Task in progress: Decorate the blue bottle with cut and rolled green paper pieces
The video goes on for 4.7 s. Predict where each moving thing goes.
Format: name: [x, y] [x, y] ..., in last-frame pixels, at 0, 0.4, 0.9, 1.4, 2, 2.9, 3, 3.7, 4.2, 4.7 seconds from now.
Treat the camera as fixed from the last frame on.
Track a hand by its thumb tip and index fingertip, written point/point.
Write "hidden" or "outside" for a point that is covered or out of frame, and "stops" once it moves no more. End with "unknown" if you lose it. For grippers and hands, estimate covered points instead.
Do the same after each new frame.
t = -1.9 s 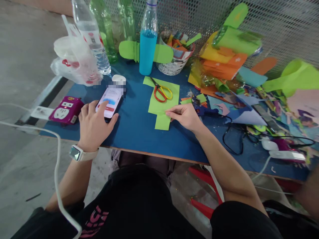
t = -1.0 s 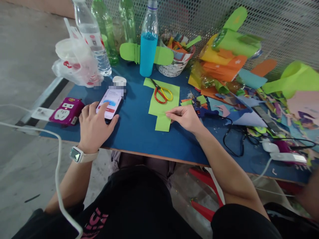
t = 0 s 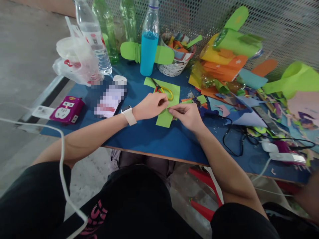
left hand: [167, 104]/[165, 108] [167, 105]/[157, 110] [168, 108]/[156, 112] [167, 108]/[157, 114] [169, 109]/[161, 116] [167, 111]/[162, 117] [167, 112]/[162, 117] [167, 110]/[159, 117] stops

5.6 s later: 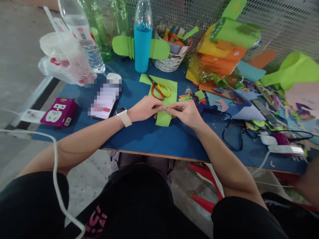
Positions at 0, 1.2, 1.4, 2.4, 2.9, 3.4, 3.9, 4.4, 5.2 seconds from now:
left hand: [165, 108]/[155, 116] [165, 110]/[161, 115] [165, 110]/[161, 115] [165, 109]/[162, 112] [166, 107]/[159, 113] [166, 109]/[162, 112] stops

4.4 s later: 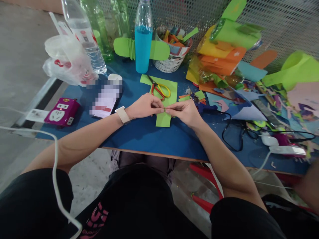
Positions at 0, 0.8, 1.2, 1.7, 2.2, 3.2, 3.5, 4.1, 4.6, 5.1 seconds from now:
small green paper strip: [163, 119] [164, 117] [164, 117] [165, 116] [165, 115] [164, 114] [163, 113] [163, 112] stops
left hand: [165, 111]/[163, 113] [166, 109]/[163, 112] [165, 110]/[164, 111] [167, 109]/[164, 112] [167, 107]/[162, 113] [168, 104]/[160, 112] [166, 105]/[162, 109] [166, 105]/[163, 109] [166, 104]/[162, 109] [150, 91]/[150, 96]

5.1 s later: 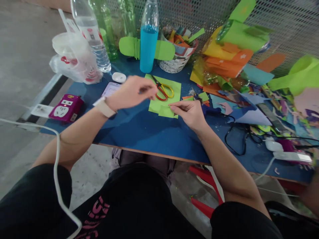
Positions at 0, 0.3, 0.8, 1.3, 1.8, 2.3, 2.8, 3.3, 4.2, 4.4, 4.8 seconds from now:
left hand: [154, 91]/[154, 96] [108, 78]/[108, 88] [110, 80]/[111, 86] [110, 79]/[111, 85] [112, 80]/[113, 87] [111, 79]/[113, 85] [107, 75]/[112, 81] [108, 79]/[111, 87] [166, 109]/[166, 108] [165, 108]/[165, 109] [165, 110]/[164, 111]

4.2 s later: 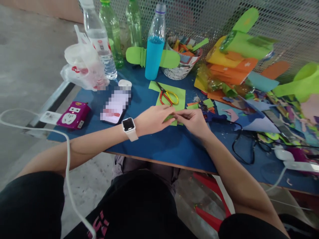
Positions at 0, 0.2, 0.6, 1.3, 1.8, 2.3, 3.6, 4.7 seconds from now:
left hand: [171, 117]/[172, 115] [170, 115]/[170, 116] [170, 117]/[169, 118] [172, 114]/[167, 119] stops

